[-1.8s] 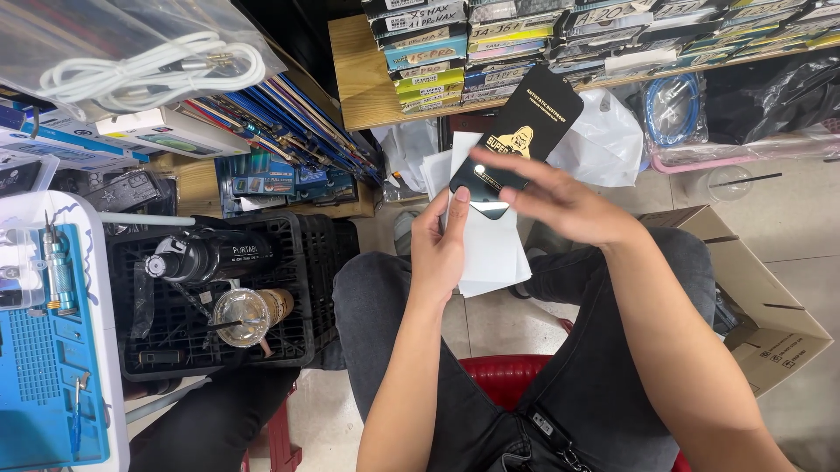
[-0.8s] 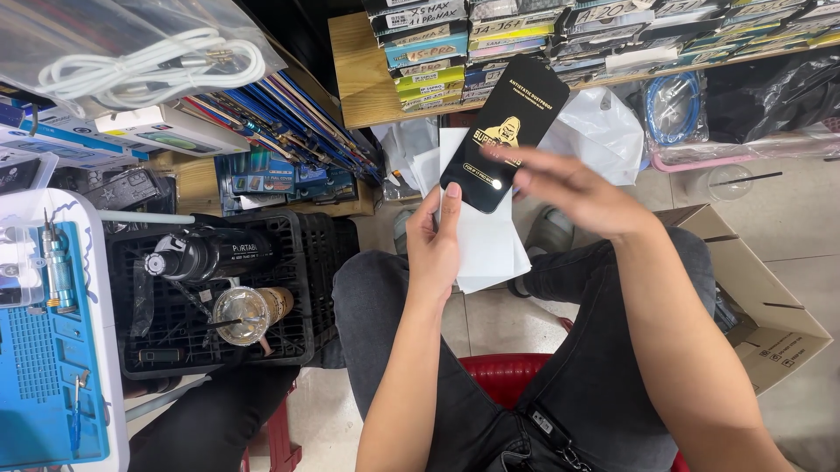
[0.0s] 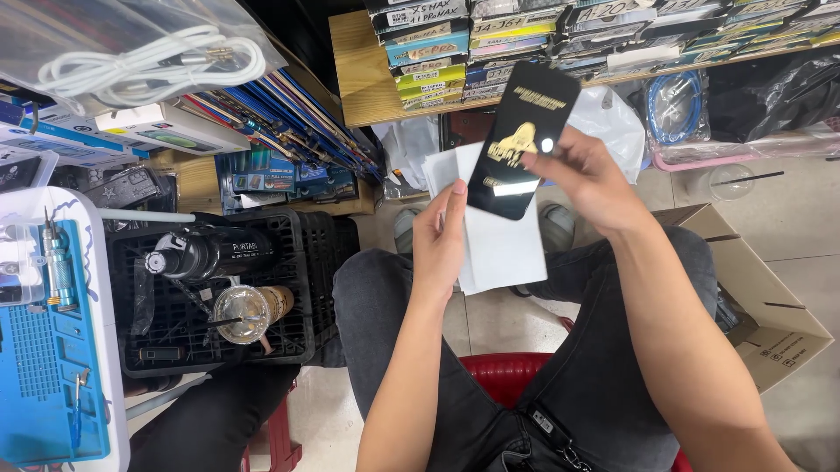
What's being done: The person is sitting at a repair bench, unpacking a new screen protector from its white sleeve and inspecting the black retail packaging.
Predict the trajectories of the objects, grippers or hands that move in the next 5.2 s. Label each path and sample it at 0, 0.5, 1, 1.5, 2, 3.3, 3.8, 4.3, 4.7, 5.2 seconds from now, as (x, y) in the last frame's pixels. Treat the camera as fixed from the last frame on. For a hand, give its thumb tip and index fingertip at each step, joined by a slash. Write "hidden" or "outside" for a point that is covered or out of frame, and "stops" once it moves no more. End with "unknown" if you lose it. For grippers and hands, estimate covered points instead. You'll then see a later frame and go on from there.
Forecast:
black screen protector with gold print: (524, 140) (584, 90) (569, 95) (542, 119) (530, 140) (532, 149) (529, 155) (523, 149) (517, 141) (510, 142)
white paper sleeve: (503, 239) (490, 227) (498, 229) (498, 231) (498, 232) (502, 236) (502, 237) (498, 234) stops
left hand: (463, 181)/(480, 183) (475, 187)/(484, 198) (481, 192)/(491, 199) (480, 192)/(489, 196) (484, 193)/(492, 197) (486, 198)/(495, 206) (485, 197)/(493, 210) (480, 195)/(491, 207) (482, 194)/(490, 200) (478, 192)/(487, 198)
right hand: (518, 152)/(510, 150) (582, 109)/(583, 98) (560, 124)/(566, 105) (532, 138)/(524, 124) (521, 157)/(512, 150) (557, 126)/(570, 78) (553, 131)/(563, 84) (544, 138)/(548, 96) (540, 147)/(535, 106) (541, 162)/(533, 122)

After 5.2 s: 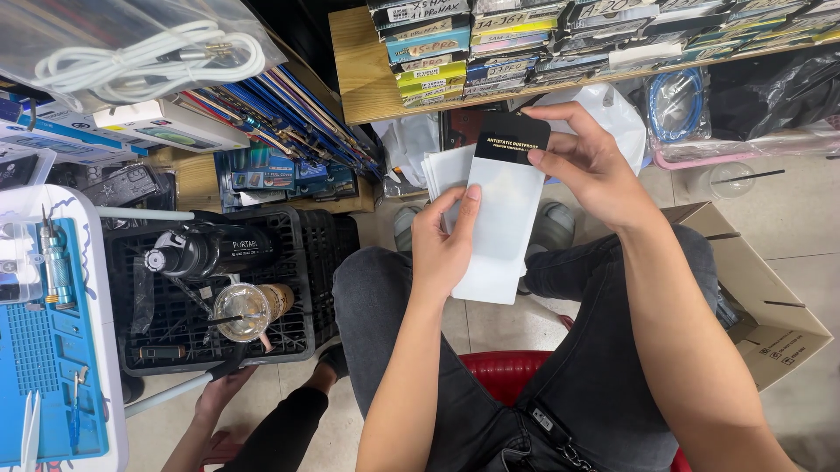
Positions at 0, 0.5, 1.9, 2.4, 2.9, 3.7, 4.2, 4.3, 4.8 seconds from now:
black screen protector with gold print: (512, 139) (500, 154) hidden hidden hidden hidden hidden hidden hidden
white paper sleeve: (497, 229) (494, 227) (741, 344) (724, 337) stops
stack of white sleeves: (448, 170) (442, 169) (509, 222) (482, 219) (435, 185) (496, 263) (499, 269) (500, 267) (492, 263)
black screen protector with gold print: hidden hidden hidden hidden hidden hidden (555, 126) (549, 112) (627, 90)
white paper sleeve: hidden hidden (515, 224) (490, 216) (484, 210) (512, 206) (521, 209) (516, 204) (500, 200)
left hand: (479, 189)/(488, 196) (473, 185)/(482, 194) (503, 199)/(515, 201) (474, 211)/(491, 191) (478, 196)/(466, 171) (514, 198)/(513, 209) (516, 195)/(515, 211) (513, 189)/(513, 208) (483, 191)/(495, 196)
right hand: (542, 160)/(535, 119) (524, 178)/(504, 148) (725, 369)/(724, 364) (735, 289)/(741, 288) (505, 125)/(504, 104) (541, 131)/(534, 144) (581, 102)/(572, 109) (545, 123)/(538, 128) (688, 65)/(674, 49)

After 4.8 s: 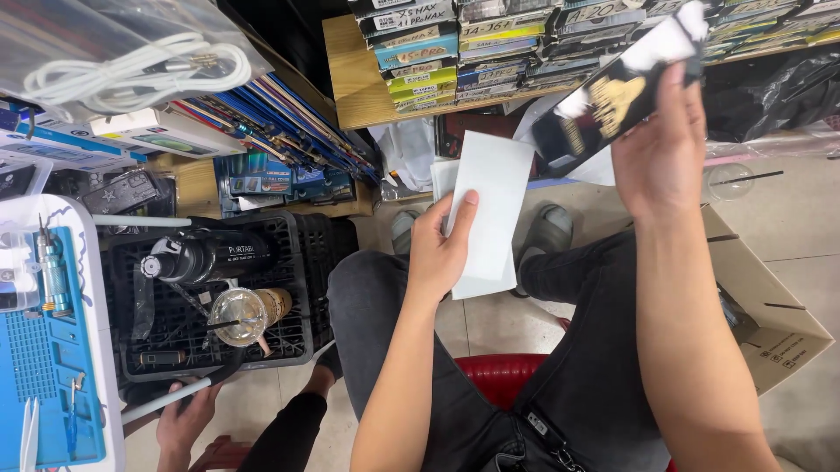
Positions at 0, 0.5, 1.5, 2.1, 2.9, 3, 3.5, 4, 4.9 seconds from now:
black screen protector with gold print: (614, 94) (522, 140) (503, 133) (499, 132) (476, 123) (470, 123) (491, 125) (501, 133) (510, 137)
white paper sleeve: (490, 206) (493, 238) (482, 240) (482, 240) (470, 231) (468, 231) (478, 233) (481, 236) (486, 242)
left hand: (472, 197)/(486, 201) (483, 204)/(489, 196) (471, 188)/(479, 219) (464, 192)/(478, 192) (451, 187)/(465, 203) (447, 179)/(463, 194) (453, 191)/(473, 193) (465, 194)/(476, 213) (468, 197)/(484, 190)
right hand: (673, 69)/(660, 53) (547, 120)/(586, 54) (493, 190)/(472, 130) (523, 143)/(527, 80) (492, 196)/(463, 151) (486, 226)/(453, 184) (526, 149)/(508, 103) (480, 222)/(449, 179) (529, 142)/(528, 84)

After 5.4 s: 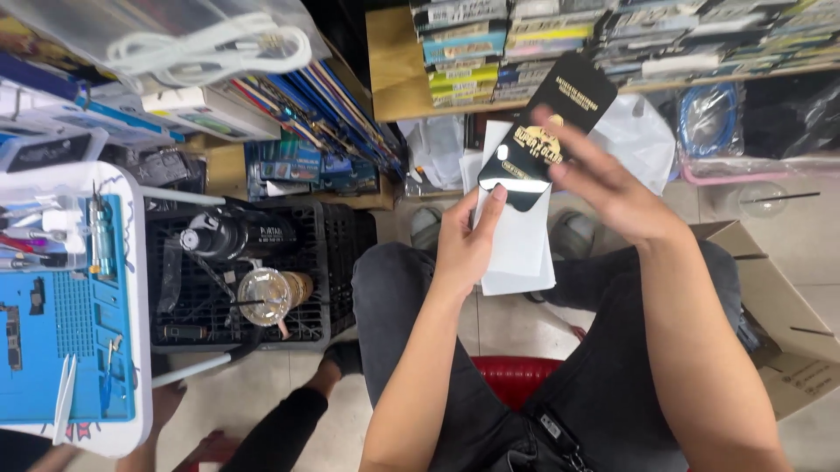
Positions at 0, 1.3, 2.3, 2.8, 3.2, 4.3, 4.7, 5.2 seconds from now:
stack of white sleeves: (516, 265) (523, 262) (485, 172) (485, 170) (489, 174) (483, 171) (483, 169) (513, 217)
black screen protector with gold print: (546, 131) (548, 147) (595, 107) (570, 125) (568, 136) (543, 142) hidden hidden
white paper sleeve: (514, 233) (532, 245) (529, 227) (529, 227) (532, 231) (527, 227) (532, 227) outside
left hand: (511, 182)/(517, 216) (515, 188)/(531, 185) (513, 192)/(525, 207) (515, 193)/(526, 199) (517, 196)/(529, 194) stops
right hand: (554, 170)/(537, 120) (558, 160)/(543, 138) (589, 134)/(587, 105) (571, 148)/(572, 99) (576, 138)/(615, 71) (562, 154)/(557, 116) (540, 188)/(534, 165) outside

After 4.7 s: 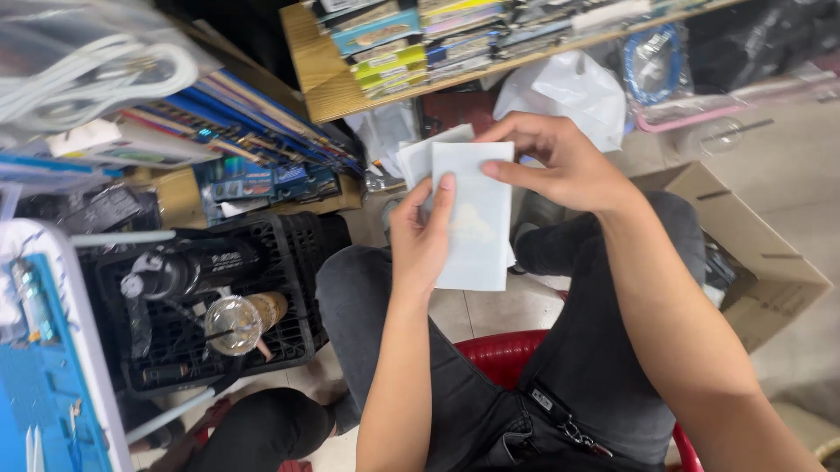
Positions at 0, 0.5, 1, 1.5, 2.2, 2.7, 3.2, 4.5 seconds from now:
stack of white sleeves: (420, 160) (460, 204) (475, 209) (464, 210) (423, 188) (474, 251) (477, 257) (471, 249)
white paper sleeve: (472, 215) outside (709, 305) stops
black screen protector with gold print: hidden hidden hidden hidden hidden hidden (513, 97) (481, 113)
white paper sleeve: hidden (469, 203) (482, 208) (471, 205) (474, 188) (486, 193) (486, 191) (461, 217)
left hand: (459, 177)/(468, 173) (450, 176)/(470, 173) (463, 183)/(484, 177) (448, 198)/(470, 172) (444, 177)/(423, 139) (475, 184)/(481, 186) (464, 183)/(478, 171) (450, 179)/(460, 168)
right hand: (478, 171)/(468, 148) outside (728, 333)/(740, 328) (757, 191)/(759, 190) (504, 119)/(501, 103) (512, 124)/(508, 139) (520, 115)/(509, 102) (466, 169)/(433, 143)

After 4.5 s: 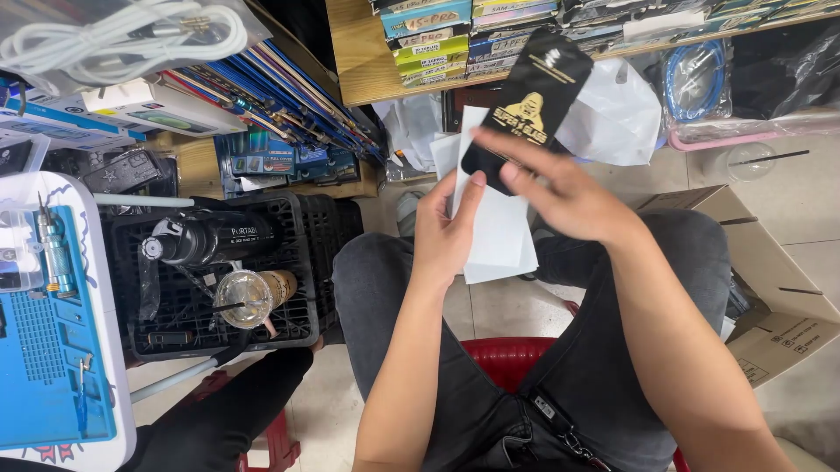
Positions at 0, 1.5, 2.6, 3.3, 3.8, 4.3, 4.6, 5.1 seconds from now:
black screen protector with gold print: (528, 111) (529, 113) (508, 100) (516, 104) (498, 95) (517, 101) (541, 113) (534, 110)
left hand: (487, 176)/(496, 166) (477, 175)/(490, 167) (466, 164)/(475, 156) (465, 169)/(479, 163) (461, 160)/(466, 154) (475, 166)/(482, 165) (485, 178)/(497, 170) (477, 173)/(492, 163)
right hand: (506, 167)/(474, 137) (525, 163)/(508, 100) (501, 221)/(466, 172) (540, 143)/(545, 69) (506, 213)/(474, 186) (552, 135)/(523, 104) (580, 107)/(617, 27) (504, 217)/(468, 166)

